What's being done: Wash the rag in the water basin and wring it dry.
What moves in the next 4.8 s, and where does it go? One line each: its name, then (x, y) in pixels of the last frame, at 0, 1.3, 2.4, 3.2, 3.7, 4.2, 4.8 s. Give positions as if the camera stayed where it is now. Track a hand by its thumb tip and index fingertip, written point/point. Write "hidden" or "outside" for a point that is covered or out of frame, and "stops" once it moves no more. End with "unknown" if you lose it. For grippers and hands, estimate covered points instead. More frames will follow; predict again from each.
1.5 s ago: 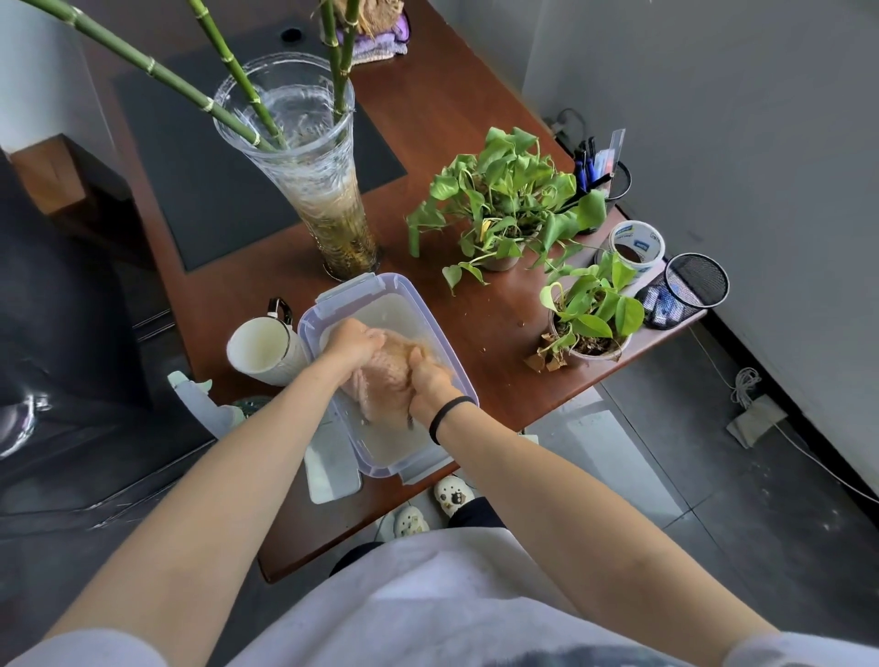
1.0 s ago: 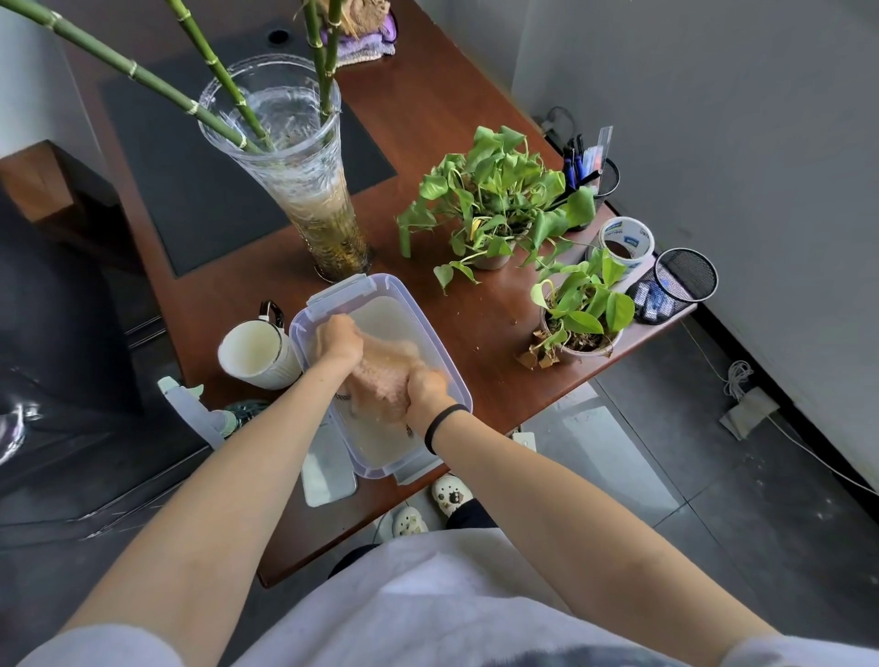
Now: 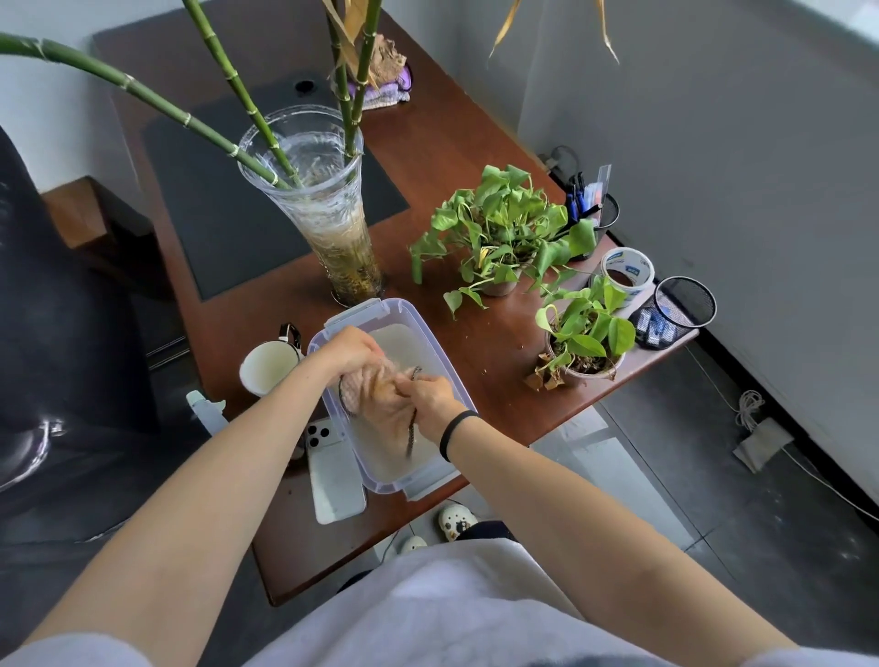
pink rag with dark trim: (380, 396) (377, 372) (384, 350) (395, 354) (396, 349) (391, 350) (385, 331)
left hand: (381, 355)/(382, 359) (339, 282)/(353, 288) (392, 229)/(417, 206) (335, 310)/(349, 307) (373, 363)/(394, 327) (395, 375)/(401, 333) (390, 348)/(391, 331)
right hand: (398, 377)/(396, 385) (396, 359)/(362, 337) (324, 338)/(338, 319) (382, 344)/(375, 336) (387, 339)/(398, 318) (378, 332)/(376, 266) (395, 305)/(400, 264)

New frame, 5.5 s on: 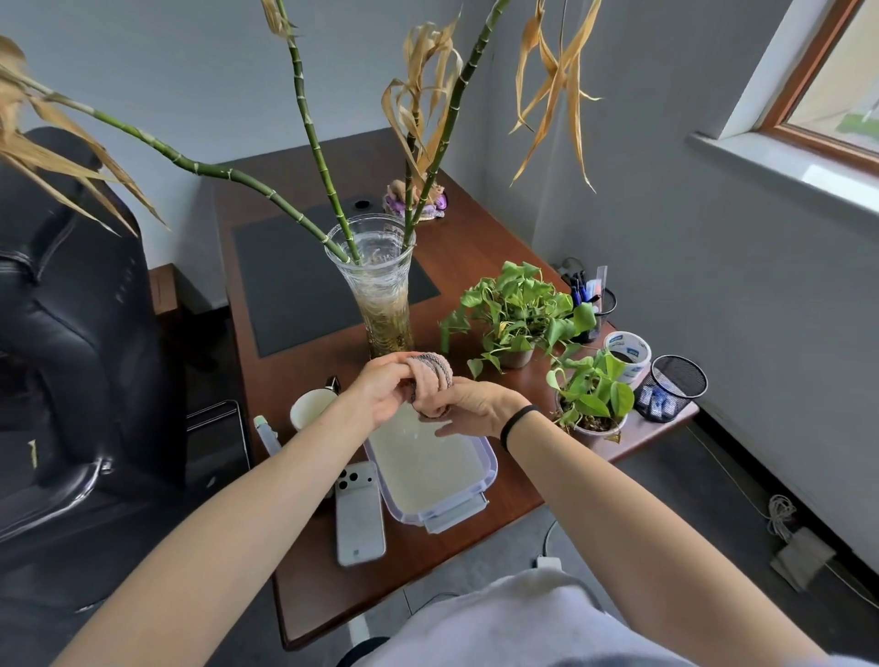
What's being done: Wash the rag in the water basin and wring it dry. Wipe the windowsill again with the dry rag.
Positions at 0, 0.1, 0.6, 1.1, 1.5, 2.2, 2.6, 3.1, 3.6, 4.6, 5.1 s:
pink rag with dark trim: (430, 381) (433, 382) (444, 441) (425, 425) (424, 419) (432, 408) (423, 410) (428, 383) (439, 353) (852, 572) outside
left hand: (415, 376)/(425, 359) (417, 378)/(426, 361) (415, 405)/(428, 400) (417, 425)/(414, 423) (414, 431)/(414, 430) (420, 416)/(424, 418) (411, 440)/(412, 418) (428, 367)/(434, 376) (427, 353)/(423, 352) (836, 509)/(783, 550) outside
right hand: (414, 414)/(406, 399) (407, 403)/(406, 396) (432, 430)/(434, 440) (429, 420)/(431, 420) (429, 416)/(433, 416) (443, 403)/(439, 398) (431, 401)/(430, 398) (427, 412)/(440, 368) (445, 340)/(436, 336) outside outside

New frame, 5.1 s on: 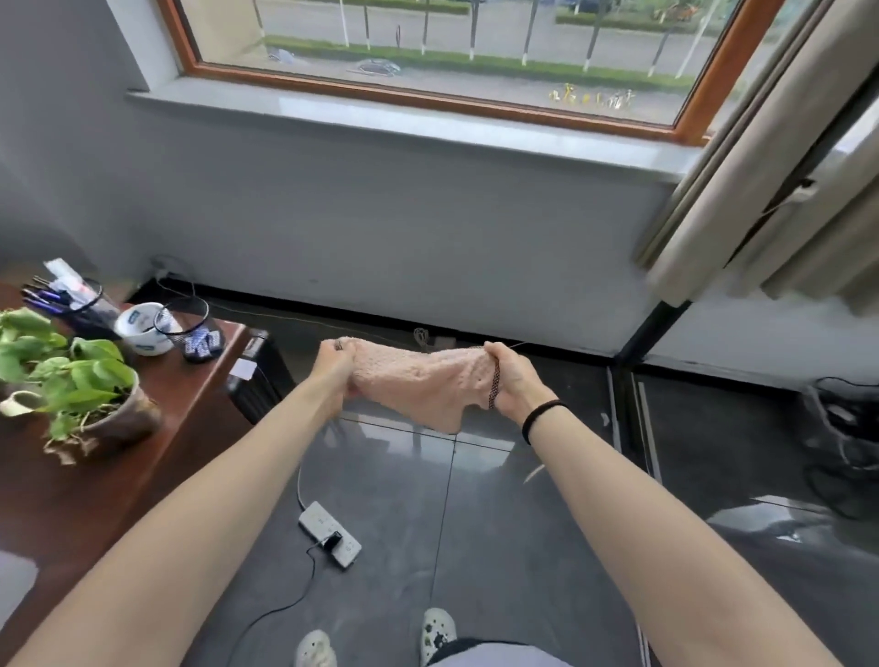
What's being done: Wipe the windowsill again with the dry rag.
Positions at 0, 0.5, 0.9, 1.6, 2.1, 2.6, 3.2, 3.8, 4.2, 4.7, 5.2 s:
pink rag with dark trim: (419, 382) (498, 353) (471, 279) (463, 187) (512, 136) (558, 95) (618, 110) (643, 112) (650, 123) (668, 99) (671, 102)
left hand: (352, 345)/(351, 342) (442, 329)/(459, 324) (424, 258)/(435, 247) (432, 152)/(427, 161) (520, 134)/(520, 124) (551, 80)/(562, 72) (603, 87)/(611, 87) (633, 94)/(637, 97) (649, 95)/(634, 104) (651, 97)/(668, 79) (656, 84)/(669, 89)
right hand: (478, 348)/(476, 356) (545, 326)/(544, 340) (519, 277)/(522, 271) (512, 160)/(518, 174) (546, 99)/(514, 120) (578, 87)/(575, 88) (638, 125)/(638, 115) (670, 106)/(662, 105) (678, 106)/(682, 106) (685, 105)/(686, 84) (692, 96)/(690, 97)

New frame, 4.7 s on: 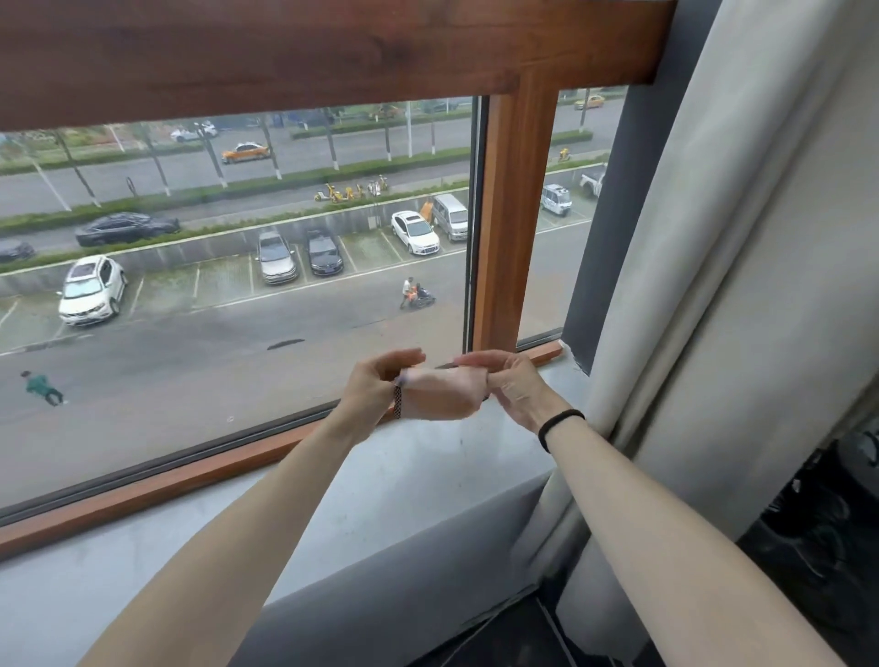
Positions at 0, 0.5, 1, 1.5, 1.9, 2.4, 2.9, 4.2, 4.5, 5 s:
pink rag with dark trim: (441, 392) (451, 402) (484, 436) (547, 393) (568, 370) (606, 419) (575, 390) (584, 442) (570, 435) (550, 427)
beige curtain: (728, 316) (728, 316) (728, 316) (842, 343) outside (858, 341) (861, 345) (844, 349) (829, 358) (786, 364)
left hand: (410, 393)/(423, 355) (407, 376)/(436, 387) (474, 446)/(482, 431) (529, 405)/(550, 387) (553, 384)/(571, 373) (574, 438)/(605, 439) (557, 403)/(581, 400) (552, 448)/(583, 459) (545, 448)/(573, 453) (535, 441)/(551, 436)
right hand: (474, 393)/(459, 365) (477, 376)/(475, 380) (561, 400)/(553, 394) (642, 425)/(629, 415) (648, 427)/(662, 444) (640, 417)/(651, 434) (649, 414)/(656, 432) (640, 416)/(651, 430) (623, 415)/(626, 441) (592, 421)/(595, 419)

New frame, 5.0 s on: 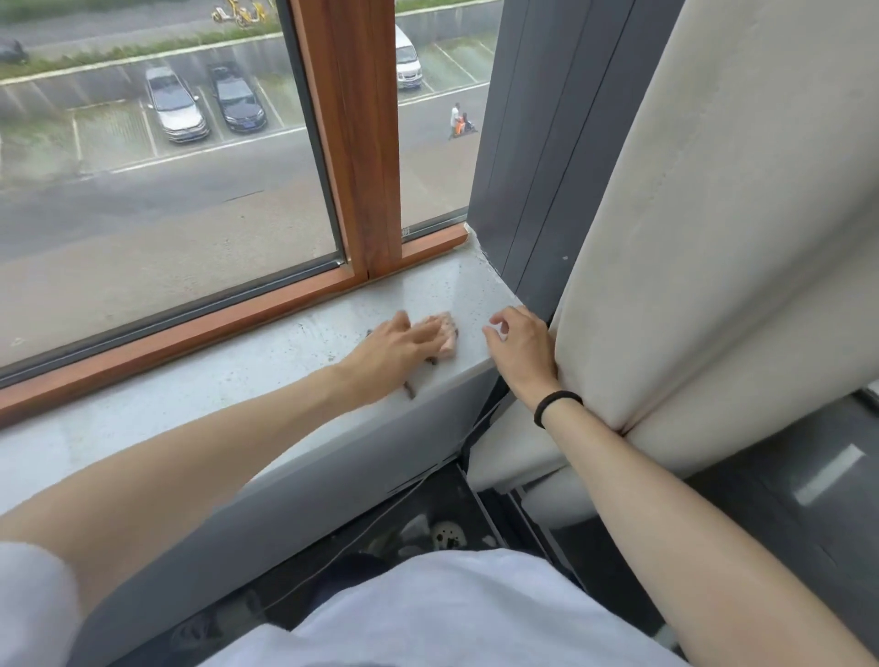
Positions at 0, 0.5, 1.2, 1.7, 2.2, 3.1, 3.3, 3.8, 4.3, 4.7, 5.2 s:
pink rag with dark trim: (439, 337) (465, 335) (369, 299) (461, 262) (336, 327) (309, 326) (363, 368) (305, 348) (255, 346) (266, 382) (351, 401)
beige curtain: (714, 275) (705, 270) (698, 224) (706, 229) (620, 263) (634, 268) (633, 271) (621, 276) (617, 272) (606, 279) (604, 284)
left hand: (420, 354)/(440, 347) (438, 359)/(462, 346) (342, 321)/(379, 297) (451, 270)/(468, 262) (341, 350)/(357, 339) (291, 348)/(322, 321) (333, 392)/(376, 375) (278, 368)/(314, 340) (254, 371)/(274, 338) (258, 427)/(281, 381) (335, 449)/(361, 403)
right hand: (489, 328)/(494, 324) (501, 326)/(491, 316) (489, 320)/(480, 295) (485, 321)/(476, 306) (402, 322)/(396, 297) (391, 358)/(405, 302) (398, 351)/(403, 305) (393, 358)/(400, 310) stops

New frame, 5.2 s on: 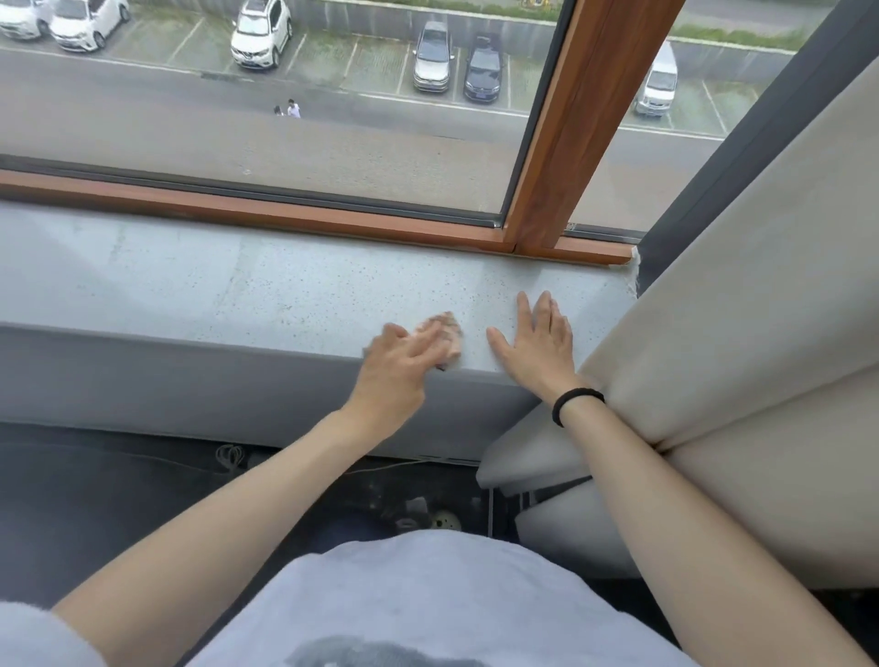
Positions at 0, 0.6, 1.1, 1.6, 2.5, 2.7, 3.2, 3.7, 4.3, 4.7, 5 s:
pink rag with dark trim: (439, 340) (453, 356) (525, 376) (608, 383) (365, 335) (410, 350) (445, 275) (623, 242) (598, 246) (530, 242) (463, 236)
beige curtain: (762, 364) (792, 364) outside outside (786, 332) (760, 322) (827, 300) outside outside (848, 345) (852, 322)
left hand: (405, 371)/(446, 346) (441, 374)/(451, 377) (475, 379)/(515, 393) (584, 413)/(622, 392) (348, 348)/(371, 331) (366, 362)/(412, 357) (414, 284)/(443, 277) (601, 250)/(607, 250) (585, 274)/(573, 280) (529, 269)/(537, 257) (474, 261)/(474, 258)
right hand: (494, 328)/(524, 293) (550, 328)/(574, 312) (646, 443)/(652, 427) (683, 487)/(684, 474) (543, 358)/(549, 338) (503, 336)/(513, 315) (536, 327)/(553, 306) (581, 344)/(572, 335) (587, 326)/(577, 320) (581, 325)/(568, 326) (570, 315)/(569, 302)

